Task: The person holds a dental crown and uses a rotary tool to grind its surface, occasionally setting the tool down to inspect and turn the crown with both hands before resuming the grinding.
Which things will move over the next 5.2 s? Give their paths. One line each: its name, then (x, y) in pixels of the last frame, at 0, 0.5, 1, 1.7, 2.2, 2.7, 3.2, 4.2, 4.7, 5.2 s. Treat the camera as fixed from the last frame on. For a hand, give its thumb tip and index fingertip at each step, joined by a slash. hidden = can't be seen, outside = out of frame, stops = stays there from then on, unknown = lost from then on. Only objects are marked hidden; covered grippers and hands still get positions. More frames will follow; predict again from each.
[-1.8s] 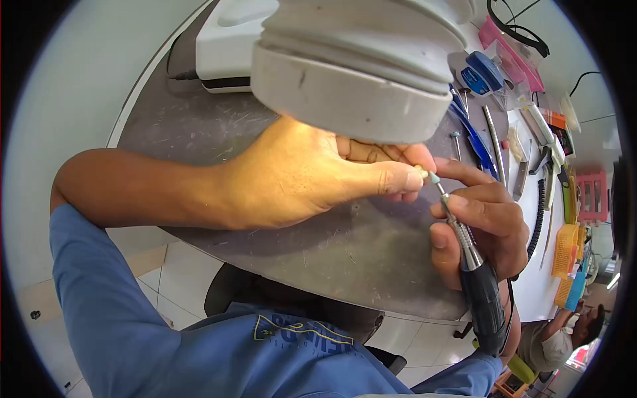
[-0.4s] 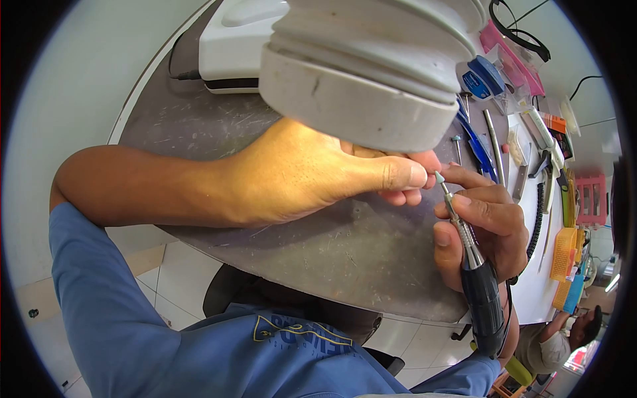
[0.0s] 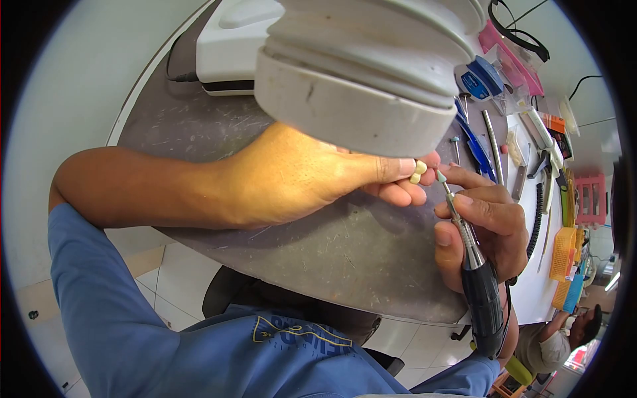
black and silver rotary tool: (476, 269) (481, 260) (466, 264) (464, 263) (463, 264) (463, 266) (466, 265) (465, 266) (468, 263) (462, 266)
left hand: (419, 161)/(420, 161) (418, 172)/(419, 163) (414, 183)/(415, 172) (417, 182)/(417, 172) (418, 182)/(415, 172) (416, 182)/(416, 172) (417, 182)/(417, 174) (418, 178)/(417, 177) (406, 176)/(411, 171) (408, 179)/(413, 173)
right hand: (436, 228)/(461, 196) (425, 219)/(466, 197) (420, 223)/(454, 199) (414, 224)/(451, 198) (412, 234)/(449, 205) (414, 234)/(447, 206) (414, 234)/(449, 202) (416, 231)/(451, 198) (423, 223)/(459, 192) (418, 225)/(452, 198)

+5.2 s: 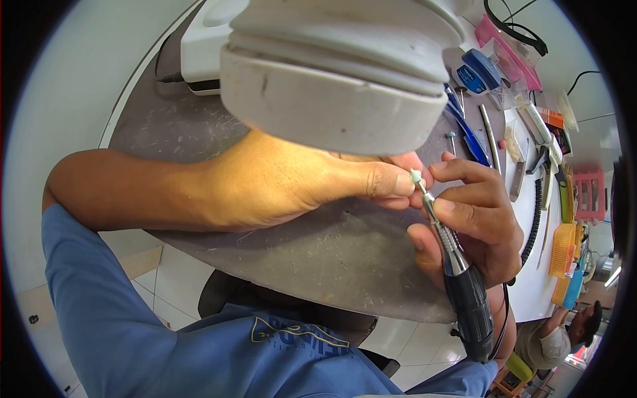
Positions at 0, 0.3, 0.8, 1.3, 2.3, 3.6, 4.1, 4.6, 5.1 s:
left hand: (399, 178)/(406, 171) (403, 177)/(409, 171) (414, 174)/(411, 167) (411, 178)/(409, 168) (409, 180)/(413, 168) (408, 176)/(414, 162) (398, 177)/(408, 168) (400, 180)/(407, 168) (408, 176)/(415, 156)
right hand: (411, 226)/(446, 198) (419, 224)/(458, 195) (416, 223)/(454, 194) (411, 229)/(443, 202) (415, 222)/(450, 197) (415, 222)/(450, 194) (400, 221)/(439, 200) (402, 218)/(441, 197) (396, 236)/(435, 216)

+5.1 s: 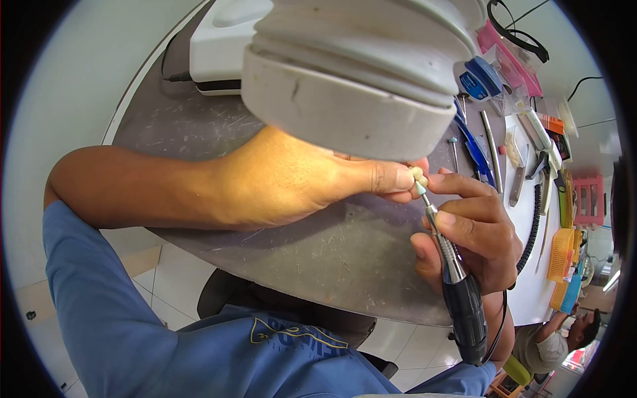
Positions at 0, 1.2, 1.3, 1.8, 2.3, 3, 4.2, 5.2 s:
small ivory dental crown: (418, 176) (421, 185) (419, 184) (421, 186) (421, 186) (418, 173) (406, 171) (405, 179)
black and silver rotary tool: (456, 279) (462, 267) (459, 272) (460, 269) (462, 267) (468, 267) (457, 272) (458, 276)
left hand: (412, 180)/(419, 160) (414, 185)/(418, 172) (412, 185)/(416, 173) (410, 183)/(415, 175) (413, 185)/(413, 176) (409, 176)/(409, 171) stops
right hand: (399, 237)/(438, 218) (414, 228)/(451, 201) (413, 225)/(449, 197) (415, 226)/(452, 199) (414, 229)/(452, 199) (410, 226)/(456, 202) (415, 227)/(446, 203) (417, 234)/(445, 210)

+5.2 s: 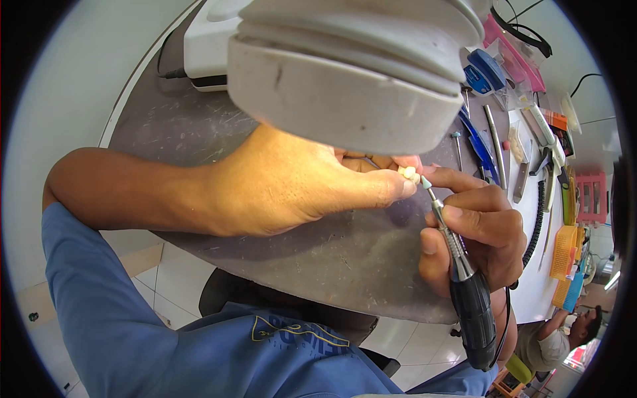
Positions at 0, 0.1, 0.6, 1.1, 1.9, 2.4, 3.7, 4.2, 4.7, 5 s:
small ivory dental crown: (409, 174) (409, 175) (407, 172) (408, 173) (407, 176) (407, 176) (411, 173) (410, 165) (421, 168) (413, 168)
black and silver rotary tool: (463, 276) (462, 276) (458, 275) (460, 271) (460, 272) (459, 275) (461, 274) (456, 288) (462, 279) (460, 281)
left hand: (411, 177)/(414, 162) (405, 196)/(396, 174) (409, 190)/(408, 171) (412, 187)/(411, 171) (406, 184)/(413, 156) (405, 186)/(413, 157) (404, 191)/(398, 168) (408, 176)/(413, 156) (405, 165)/(410, 154) (412, 178)/(415, 158)
right hand: (421, 232)/(451, 207) (423, 233)/(451, 209) (415, 235)/(445, 211) (420, 227)/(448, 203) (419, 233)/(447, 209) (417, 233)/(445, 209) (418, 232)/(446, 208) (405, 245)/(444, 231) (407, 235)/(449, 217) (405, 237)/(446, 220)

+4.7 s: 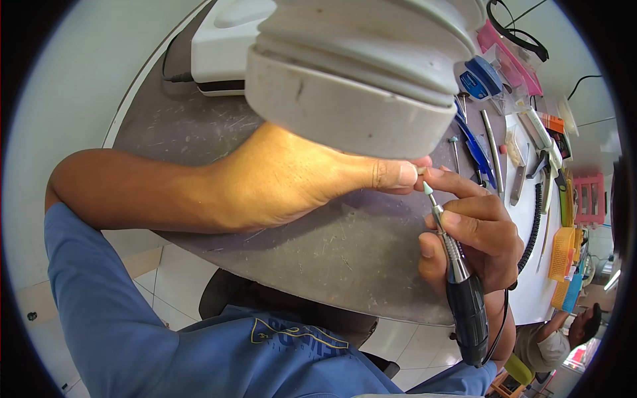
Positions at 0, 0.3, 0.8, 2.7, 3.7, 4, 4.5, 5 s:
small ivory dental crown: (419, 171) (411, 172) (414, 181) hidden hidden (412, 183) stops
left hand: (403, 169)/(408, 159) (410, 181)/(413, 163) (419, 192)/(421, 174) unknown
right hand: (406, 236)/(446, 218) (404, 238)/(443, 221) (423, 225)/(451, 199) (412, 217)/(442, 200) (414, 220)/(443, 200) (416, 222)/(442, 200) (408, 214)/(440, 200) (417, 222)/(444, 201)

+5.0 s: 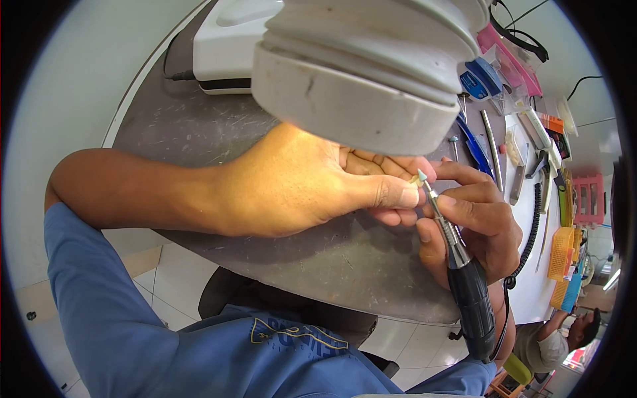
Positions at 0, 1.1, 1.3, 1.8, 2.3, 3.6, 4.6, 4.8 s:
small ivory dental crown: (416, 180) (417, 173) (418, 177) (419, 176) (422, 174) stops
left hand: (419, 193)/(424, 175) (411, 180)/(419, 164) (412, 184)/(419, 165) (413, 185)/(421, 168) (415, 179)/(422, 169) (413, 163)/(425, 162) stops
right hand: (418, 220)/(446, 199) (418, 206)/(449, 192) (413, 207)/(444, 195) (414, 209)/(444, 194) (415, 211)/(447, 194) (421, 211)/(450, 197) stops

